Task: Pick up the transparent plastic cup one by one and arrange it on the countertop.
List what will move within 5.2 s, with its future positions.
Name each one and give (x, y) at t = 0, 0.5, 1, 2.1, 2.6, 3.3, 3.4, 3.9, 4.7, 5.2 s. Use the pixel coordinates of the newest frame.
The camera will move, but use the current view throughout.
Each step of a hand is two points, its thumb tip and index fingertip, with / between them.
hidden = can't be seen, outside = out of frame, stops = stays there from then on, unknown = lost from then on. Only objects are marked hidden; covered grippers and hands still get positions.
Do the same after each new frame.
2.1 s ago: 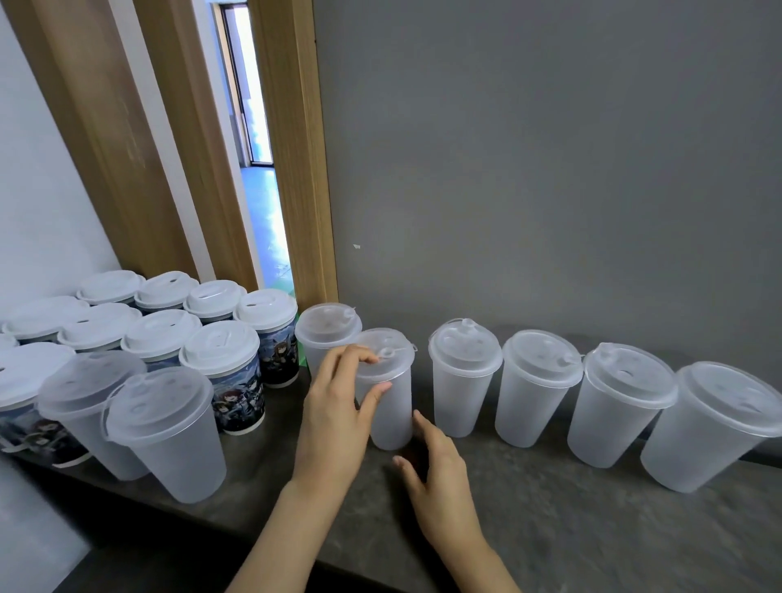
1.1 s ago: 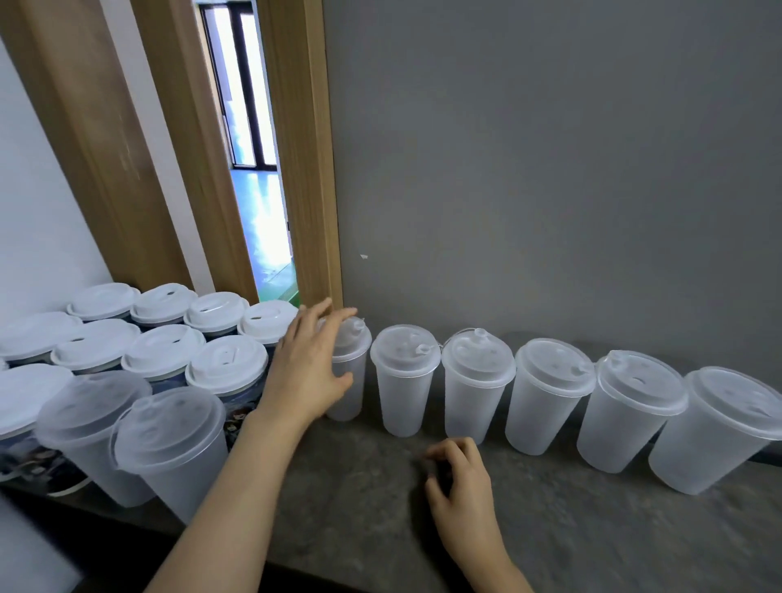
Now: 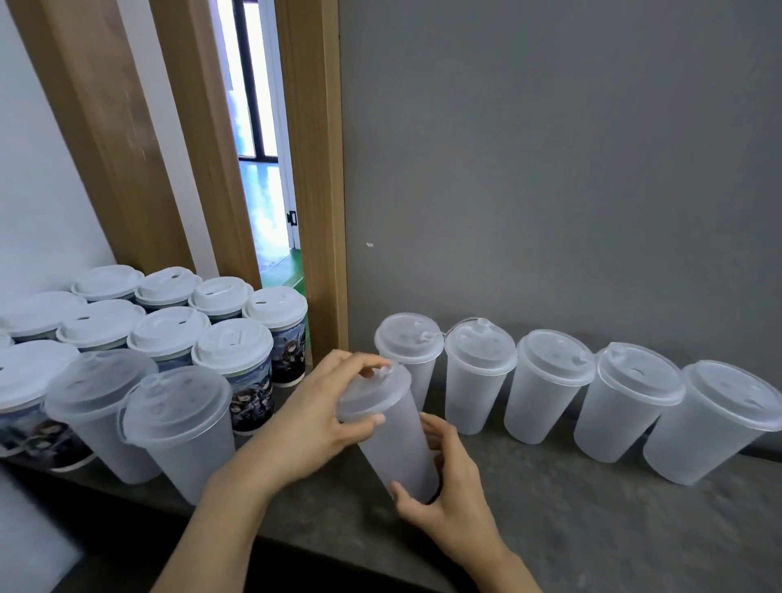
translucent plastic cup with lid: (391, 430) (426, 418) (423, 415) (401, 459) (419, 435) (399, 435) (398, 435) (410, 428) (416, 420) (403, 418)
left hand: (387, 415)/(398, 367) (382, 372)/(395, 339) (362, 373)/(372, 346) (377, 383)/(365, 359) (373, 396)/(364, 367) (347, 397)/(334, 366) (344, 398)/(336, 370) (382, 412)/(366, 362) (363, 390)/(361, 366) (348, 402)/(338, 387)
right hand: (381, 494)/(412, 414) (396, 481)/(454, 409) (409, 479)/(466, 408) (418, 487)/(388, 436) (433, 455)/(386, 444) (428, 452)/(383, 436) (424, 455)/(380, 440) (399, 493)/(409, 415) (435, 458)/(409, 410) (397, 480)/(425, 402)

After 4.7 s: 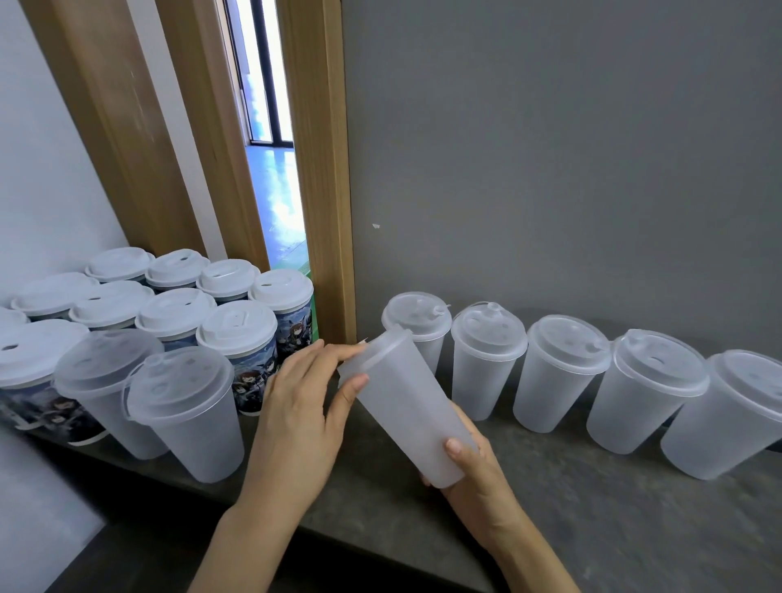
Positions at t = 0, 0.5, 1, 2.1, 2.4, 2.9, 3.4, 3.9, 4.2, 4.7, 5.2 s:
translucent plastic cup with lid: (408, 405) (395, 403) (384, 409) (399, 405) (400, 404) (412, 402) (414, 412) (418, 438) (414, 411) (416, 417) (420, 413)
left hand: (361, 373)/(362, 349) (347, 385)/(339, 370) (357, 403)/(346, 360) (352, 380)/(349, 376) (343, 378)/(347, 379) (420, 424)/(378, 386) (378, 415)/(396, 381) (394, 397)/(396, 356) (401, 395)/(384, 360) (400, 390)/(397, 341) (403, 372)/(411, 335)
right hand: (434, 444)/(412, 395) (396, 464)/(428, 387) (405, 450)/(419, 386) (392, 469)/(444, 393) (407, 462)/(444, 398) (408, 460)/(446, 405) (387, 477)/(418, 402) (414, 473)/(403, 414) (423, 457)/(422, 407) (456, 419)/(403, 424) (464, 404)/(407, 438)

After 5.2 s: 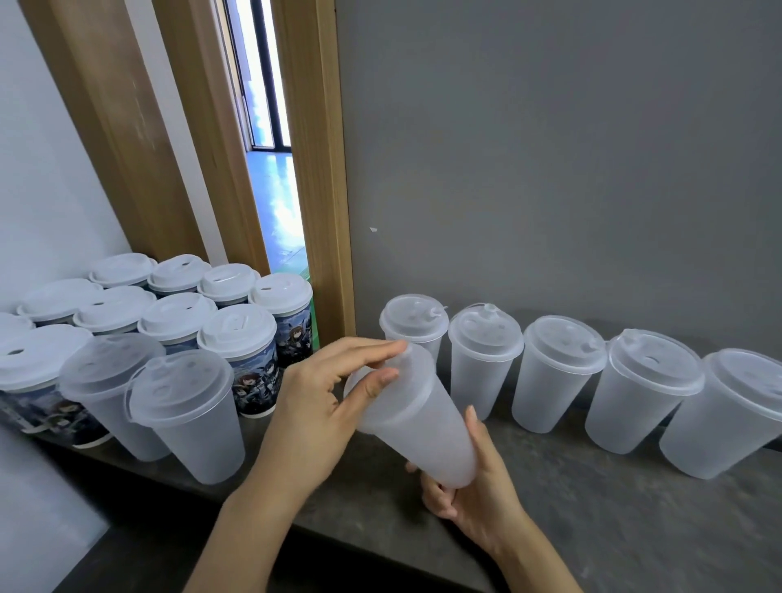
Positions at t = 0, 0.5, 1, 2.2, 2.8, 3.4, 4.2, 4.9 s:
translucent plastic cup with lid: (415, 413) (418, 413) (418, 399) (386, 411) (483, 428) (518, 449) outside outside
translucent plastic cup with lid: (722, 413) (722, 413) (722, 413) (722, 413) (722, 413) outside outside outside
left hand: (397, 372)/(405, 336) (406, 357)/(408, 334) (371, 364)/(385, 337) (411, 447)/(343, 363) (524, 500)/(476, 437) (566, 542)/(527, 467) outside outside
right hand: (460, 405)/(405, 439) (463, 408)/(408, 435) (433, 446)/(434, 397) (523, 456)/(530, 435) (695, 482)/(764, 469) (716, 484)/outside outside outside

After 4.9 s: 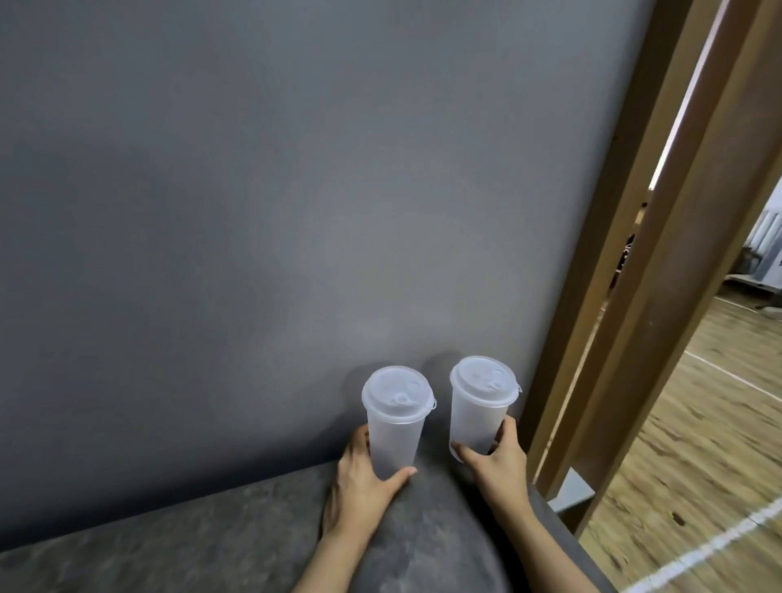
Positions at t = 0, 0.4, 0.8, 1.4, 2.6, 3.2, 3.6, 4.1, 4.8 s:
translucent plastic cup with lid: (396, 419) (414, 415) (419, 414) (424, 409) stops
translucent plastic cup with lid: hidden hidden hidden hidden outside (115, 533) (268, 469) (281, 442) (278, 443)
translucent plastic cup with lid: outside outside outside outside outside (310, 472) (363, 438) (365, 425) (362, 425)
left hand: (416, 471)/(378, 431) (432, 461)/(393, 432) (434, 460)/(397, 433) (332, 518)/(327, 493) outside outside/(103, 568) (296, 521)/(251, 493) (303, 495)/(261, 471) (298, 498)/(258, 475)
right hand: (453, 449)/(482, 416) (452, 447)/(482, 414) (450, 446)/(483, 414) (460, 521)/(467, 490) outside (261, 546)/(308, 505) (327, 497)/(362, 467) (331, 474)/(366, 449) (333, 475)/(363, 446)

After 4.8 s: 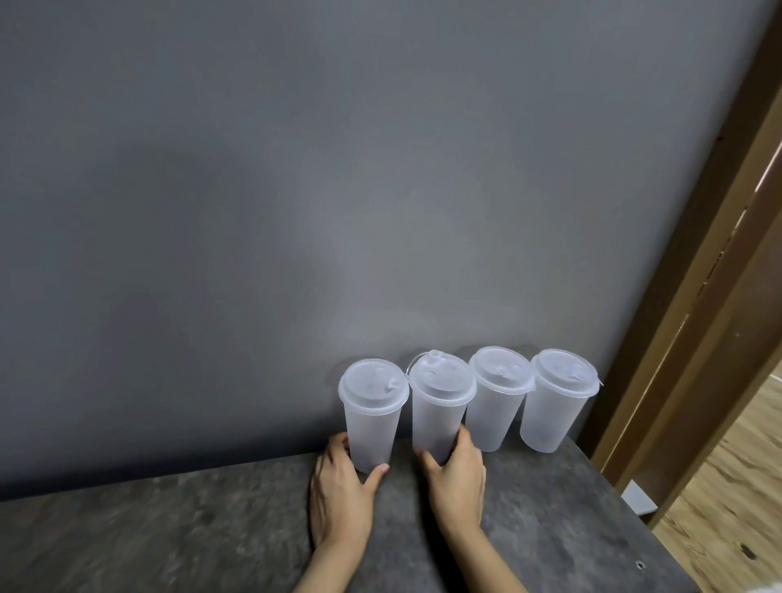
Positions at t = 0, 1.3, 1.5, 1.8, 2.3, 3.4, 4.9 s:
translucent plastic cup with lid: outside outside outside outside outside (351, 502) (526, 451)
translucent plastic cup with lid: outside outside outside outside outside (485, 481) (598, 451)
left hand: (387, 465)/(353, 441) outside outside outside outside (382, 560)/(334, 519) (522, 518)/(499, 465)
right hand: (417, 449)/(442, 426) (9, 582)/(8, 573) outside outside outside (443, 530)/(484, 500) (554, 493)/(601, 461)

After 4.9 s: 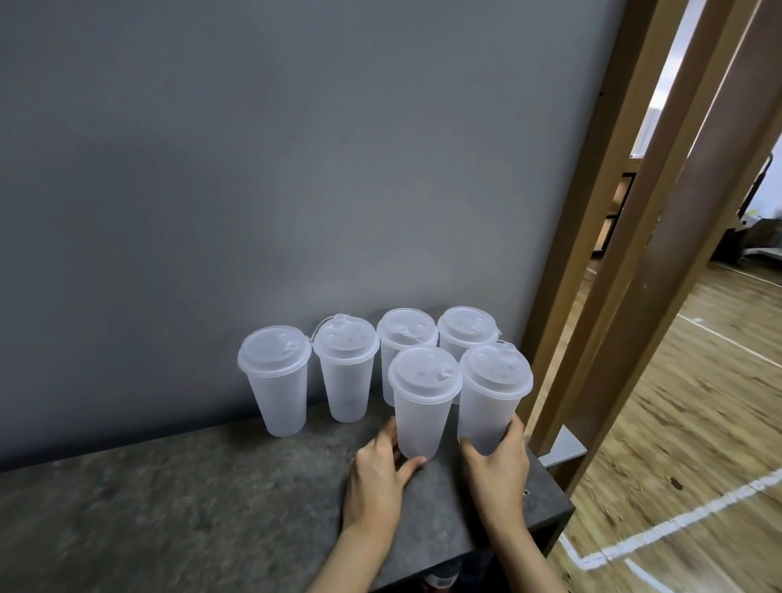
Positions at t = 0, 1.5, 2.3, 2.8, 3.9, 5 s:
right hand: (455, 438)/(499, 406) outside outside outside outside outside

